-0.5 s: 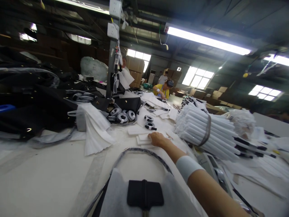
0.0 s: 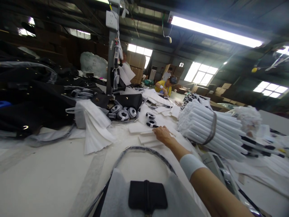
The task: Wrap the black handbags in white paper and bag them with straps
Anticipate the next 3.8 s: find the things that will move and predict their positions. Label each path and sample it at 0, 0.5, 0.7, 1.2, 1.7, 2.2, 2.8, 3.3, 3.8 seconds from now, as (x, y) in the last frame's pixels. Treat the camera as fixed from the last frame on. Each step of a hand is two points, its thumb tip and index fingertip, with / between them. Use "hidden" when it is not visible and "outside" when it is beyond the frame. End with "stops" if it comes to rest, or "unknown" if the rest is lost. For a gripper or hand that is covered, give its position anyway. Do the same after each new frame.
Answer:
black handbag with white paper wrap: (148, 204) (148, 204) (148, 204) (141, 206) (142, 191) stops
flat white foam pad: (150, 138) (169, 145) (143, 198) outside outside outside outside outside outside
right hand: (159, 138)/(157, 139) (170, 137)/(170, 140) (158, 187)/(157, 183) outside outside outside outside outside outside

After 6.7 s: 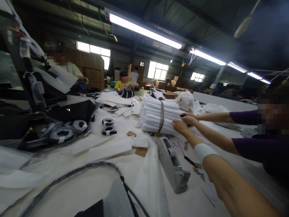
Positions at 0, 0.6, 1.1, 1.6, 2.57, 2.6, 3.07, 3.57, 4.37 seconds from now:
black handbag with white paper wrap: (102, 210) (102, 210) outside outside outside outside outside outside outside
flat white foam pad: (114, 214) (114, 214) outside outside outside outside outside outside outside
strap in white foam sleeve: (165, 130) (174, 167) outside outside outside outside hidden hidden hidden

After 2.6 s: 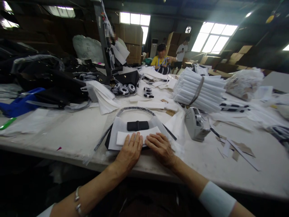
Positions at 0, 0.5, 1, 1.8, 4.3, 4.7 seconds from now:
black handbag with white paper wrap: (138, 131) (137, 129) (134, 126) (135, 127) (129, 120) (127, 118)
flat white foam pad: (138, 137) (137, 132) (133, 128) (126, 132) (127, 114) (126, 112)
left hand: (139, 152)/(145, 142) (138, 149)/(143, 139) (133, 147)/(140, 134) (128, 144)/(137, 138) (122, 130)/(122, 120) (121, 129)/(120, 119)
right hand: (154, 150)/(147, 148) (150, 151)/(144, 143) (145, 140)/(142, 137) (138, 144)/(136, 140) unknown

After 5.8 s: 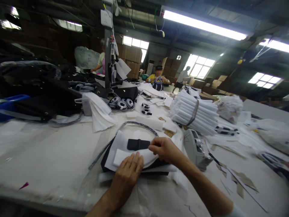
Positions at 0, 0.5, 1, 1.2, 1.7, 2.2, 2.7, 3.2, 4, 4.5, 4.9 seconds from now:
black handbag with white paper wrap: (136, 151) (126, 153) (119, 145) (115, 156) (112, 155) stops
flat white foam pad: (135, 158) (125, 157) (116, 149) (111, 163) (109, 160) (110, 165) (111, 163) (108, 166) stops
clear plastic band: (147, 181) (137, 183) (128, 131) (129, 136) (128, 136) (128, 135) (127, 133) (124, 155) (126, 159) (127, 160) (125, 160)
left hand: (139, 173)/(146, 163) (122, 174)/(134, 163) (112, 166)/(125, 155) (110, 181)/(122, 167) (106, 179)/(120, 166) (108, 185)/(120, 171) (107, 185)/(125, 173) (112, 186)/(126, 173) (123, 189)/(131, 175) (124, 187)/(131, 172) (123, 185)/(132, 169)
right hand: (154, 156)/(154, 159) (140, 143)/(141, 144) (134, 136)/(134, 137) (134, 143)/(135, 144) (129, 142)/(136, 144) unknown

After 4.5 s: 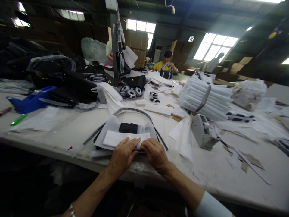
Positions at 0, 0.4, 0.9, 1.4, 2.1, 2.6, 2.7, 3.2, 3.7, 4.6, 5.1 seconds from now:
clear plastic band: (141, 133) (140, 133) (140, 131) (140, 131) (141, 135) (140, 136) (141, 136) (140, 161) (141, 164) (140, 134) (141, 133)
left hand: (139, 155)/(144, 145) (138, 154)/(145, 143) (138, 154)/(144, 140) (137, 154)/(146, 145) (143, 156)/(145, 155) (142, 156)/(144, 156) (142, 156)/(144, 156) (141, 155)/(145, 154) (141, 155)/(146, 151) (140, 148)/(143, 149) (143, 154)/(148, 151)
right hand: (147, 151)/(145, 155) (146, 158)/(144, 162) (149, 147)/(148, 152) (150, 155)/(144, 158) (149, 183)/(144, 179) (146, 176)/(140, 178) (147, 183)/(141, 183) (146, 177)/(139, 177) (150, 180)/(141, 181) (145, 145)/(147, 147) (144, 146)/(147, 146)

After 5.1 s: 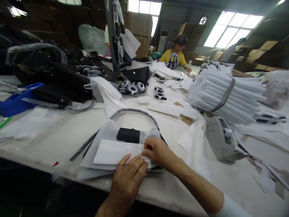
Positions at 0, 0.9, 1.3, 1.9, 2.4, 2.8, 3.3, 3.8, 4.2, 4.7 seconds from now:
black handbag with white paper wrap: (126, 143) (126, 143) (126, 143) (126, 143) (126, 143) (126, 143) (126, 143) (124, 144) (136, 146) (144, 147)
flat white foam pad: (122, 154) (123, 154) (123, 154) (122, 155) (124, 155) (123, 155) (124, 153) (124, 150) (137, 156) (145, 157)
strap in white foam sleeve: (108, 173) (108, 173) (108, 173) (108, 173) (108, 173) (108, 173) (108, 173) (105, 171) (128, 175) (137, 176)
clear plastic band: (143, 143) (148, 147) (148, 146) (146, 147) (143, 148) (140, 152) (142, 146) (143, 142) (154, 147) (164, 148)
piece of clear tape: hidden hidden (235, 134) (242, 165) (155, 164) (141, 157) (142, 152) (143, 148) (156, 153) (167, 154)
left hand: (146, 177)/(153, 171) (148, 181)/(153, 170) (146, 181)/(151, 170) (148, 179)/(153, 170) (146, 177)/(153, 171) (143, 176)/(151, 169) (143, 176)/(152, 170) (141, 176)/(147, 164) (121, 177)/(131, 166) (131, 185)/(138, 169)
right hand: (147, 158)/(151, 159) (251, 150)/(247, 158) (236, 139)/(237, 145) (247, 174)/(252, 182) (164, 180)/(167, 174) (149, 164)/(147, 158) (147, 141)/(144, 130) (152, 174)/(142, 163) (173, 167)/(160, 158) (143, 184)/(136, 165)

